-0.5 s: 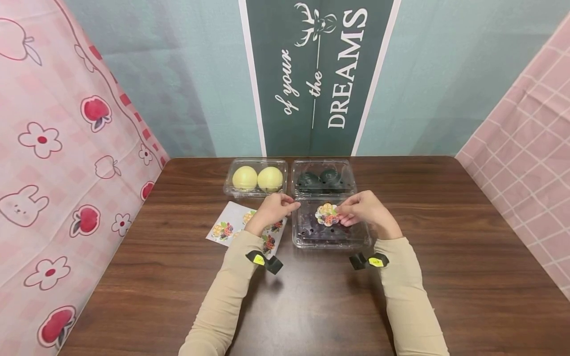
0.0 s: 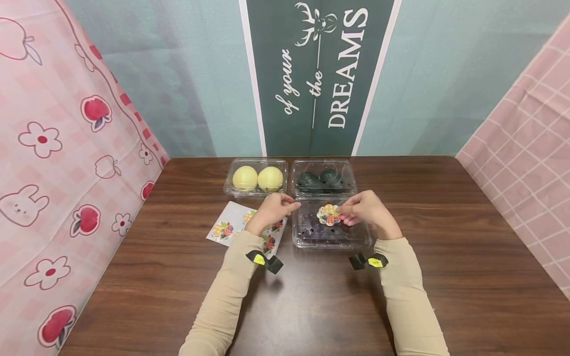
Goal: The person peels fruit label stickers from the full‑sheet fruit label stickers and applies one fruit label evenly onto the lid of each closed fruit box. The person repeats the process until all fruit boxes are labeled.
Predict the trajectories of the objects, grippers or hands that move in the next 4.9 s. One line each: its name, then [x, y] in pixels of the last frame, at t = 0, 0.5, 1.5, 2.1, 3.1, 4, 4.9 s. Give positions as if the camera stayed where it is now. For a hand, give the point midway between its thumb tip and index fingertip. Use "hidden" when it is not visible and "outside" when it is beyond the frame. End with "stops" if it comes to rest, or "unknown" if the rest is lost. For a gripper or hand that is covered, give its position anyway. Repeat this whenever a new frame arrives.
right hand: [346, 214] [346, 214] [347, 214] [346, 215] [349, 210] [328, 221] [336, 219]

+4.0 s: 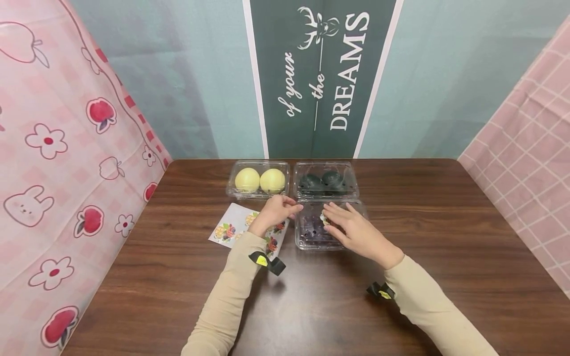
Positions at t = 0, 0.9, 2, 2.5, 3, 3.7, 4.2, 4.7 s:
right hand: [330, 222] [338, 221] [346, 225] [337, 230] [336, 231] [348, 229] [334, 223] [353, 214]

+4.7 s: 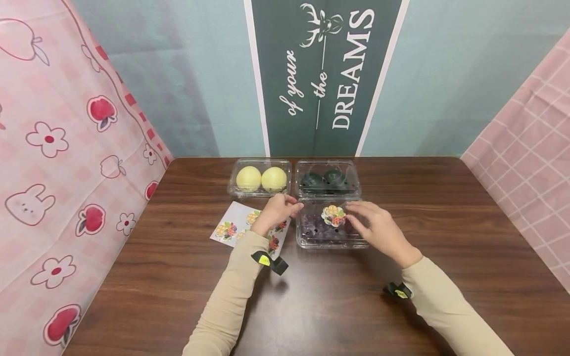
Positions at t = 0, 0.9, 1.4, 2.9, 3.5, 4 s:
colorful fruit label sticker: [333, 216] [333, 216] [334, 216] [375, 217] [389, 216] [393, 215]
clear box of purple grapes: [334, 223] [334, 223] [335, 222] [374, 225] [388, 224] [392, 223]
left hand: [305, 205] [301, 206] [302, 210] [341, 217] [354, 225] [358, 230]
right hand: [355, 214] [378, 208] [378, 215] [418, 215] [433, 215] [438, 217]

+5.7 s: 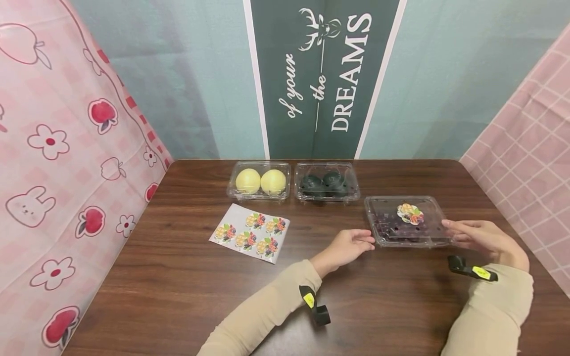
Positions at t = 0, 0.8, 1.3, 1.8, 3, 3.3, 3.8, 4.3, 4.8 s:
colorful fruit label sticker: [410, 214] [409, 204] [408, 198] [407, 193] [403, 182] [402, 179] stops
clear box of purple grapes: [408, 222] [407, 211] [405, 205] [404, 200] [401, 189] [399, 186] stops
left hand: [380, 241] [386, 233] [383, 224] [385, 220] [384, 209] [384, 207] [383, 205] [381, 205] [378, 207]
right hand: [458, 227] [456, 218] [453, 213] [451, 205] [449, 197] [447, 195] [444, 196] [446, 197] [453, 198]

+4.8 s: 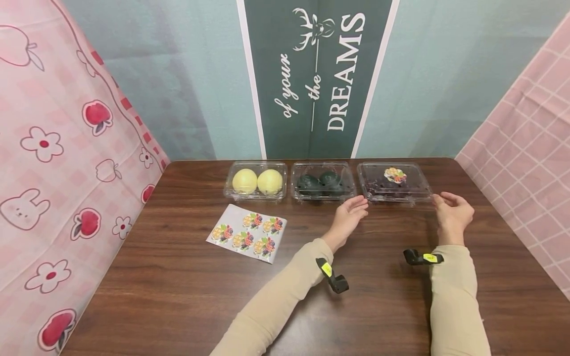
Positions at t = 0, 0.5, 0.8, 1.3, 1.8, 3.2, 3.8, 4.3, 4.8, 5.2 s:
left hand: [374, 205] [363, 207] [356, 205] [342, 201] [323, 196] [301, 201] [300, 203] [296, 201] [300, 204] [303, 208]
right hand: [448, 196] [438, 190] [422, 189] [389, 191] [369, 197] [362, 197] [361, 201] [363, 202] [362, 204] [365, 208]

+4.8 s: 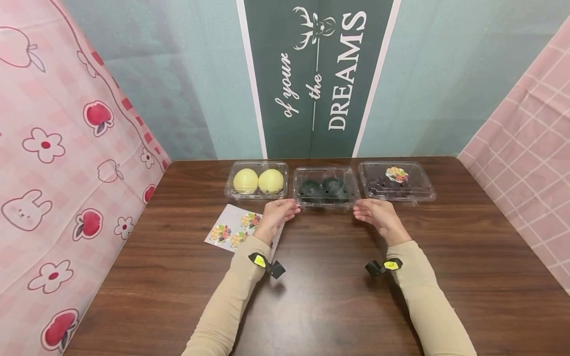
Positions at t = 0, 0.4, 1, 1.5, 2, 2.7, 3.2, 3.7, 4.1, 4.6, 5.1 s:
clear box of dark green avocados: [326, 187] [328, 190] [329, 194] [328, 194] [329, 196] [328, 204] [327, 205] [328, 204] [328, 206] [329, 211] [329, 216]
left hand: [301, 204] [304, 208] [302, 213] [299, 204] [301, 207] [297, 215] [296, 211] [299, 206] [299, 207] [298, 209] [298, 214]
right hand: [364, 204] [366, 208] [368, 212] [368, 204] [368, 206] [369, 215] [370, 215] [367, 206] [368, 208] [368, 213] [371, 217]

